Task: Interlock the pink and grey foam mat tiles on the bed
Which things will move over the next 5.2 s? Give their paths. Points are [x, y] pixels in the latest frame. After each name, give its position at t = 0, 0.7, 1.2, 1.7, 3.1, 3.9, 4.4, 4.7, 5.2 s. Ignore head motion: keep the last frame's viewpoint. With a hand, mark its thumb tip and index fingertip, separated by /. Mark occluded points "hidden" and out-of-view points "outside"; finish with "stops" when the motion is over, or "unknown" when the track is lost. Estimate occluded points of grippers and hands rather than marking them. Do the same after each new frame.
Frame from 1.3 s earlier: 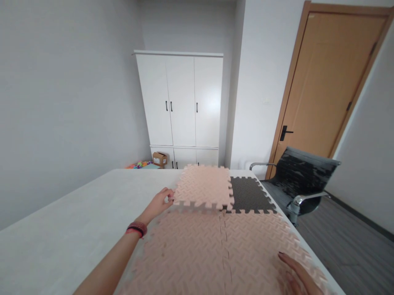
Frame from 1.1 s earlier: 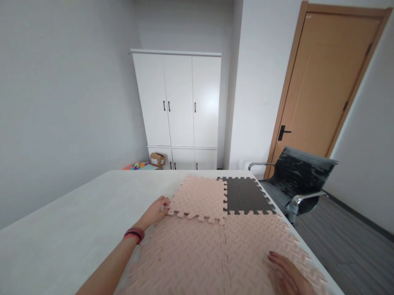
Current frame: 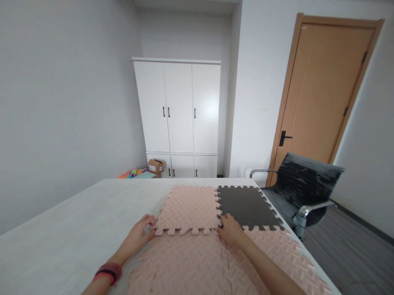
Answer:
left hand: [152, 229]/[153, 229] [161, 224]/[163, 224] [163, 222]/[162, 224] [165, 228]/[160, 225] [180, 235]/[184, 232] [178, 238]/[188, 228] [183, 236]/[189, 235] [184, 233]/[188, 234] [200, 233]/[204, 227]
right hand: [219, 229]/[220, 222] [225, 219]/[221, 217] [219, 225]/[219, 218] [219, 226]/[219, 219] [222, 224]/[219, 220] [204, 239]/[198, 230] [218, 227]/[213, 220] [226, 228]/[221, 227] [227, 221]/[223, 221]

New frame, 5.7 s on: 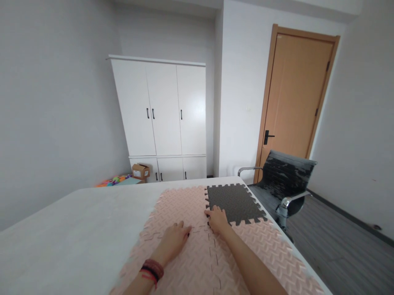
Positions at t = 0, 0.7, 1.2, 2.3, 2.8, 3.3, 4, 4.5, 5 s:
left hand: [187, 233]/[191, 232] [186, 235]/[188, 234] [186, 236]/[187, 235] [209, 201]/[207, 199] [209, 193]/[207, 191] unknown
right hand: [210, 219]/[206, 214] [211, 218]/[208, 216] [204, 211]/[202, 206] [231, 207]/[228, 201] [231, 206]/[229, 201] [234, 204]/[231, 200] [253, 201]/[253, 201] stops

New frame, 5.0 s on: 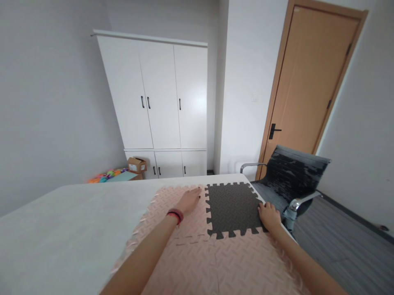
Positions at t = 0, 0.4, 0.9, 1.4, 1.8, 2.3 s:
left hand: [199, 199]/[199, 191] [211, 204]/[211, 197] [209, 208]/[212, 199] [210, 259]/[210, 259] [177, 269]/[180, 249] [200, 268]/[204, 263]
right hand: [260, 208]/[260, 206] [260, 208]/[260, 207] [261, 208]/[262, 208] [259, 214]/[260, 210] [266, 260]/[257, 243] [238, 260]/[230, 245]

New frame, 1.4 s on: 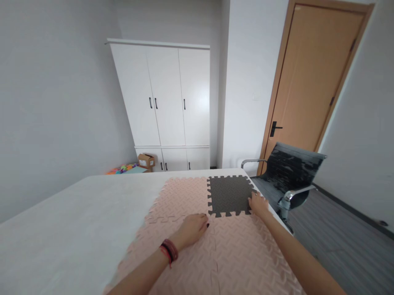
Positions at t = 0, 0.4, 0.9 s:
left hand: [208, 225]/[208, 227] [184, 230]/[186, 219] [201, 230]/[204, 228]
right hand: [250, 199]/[252, 195] [251, 229]/[246, 219] [229, 227]/[224, 219]

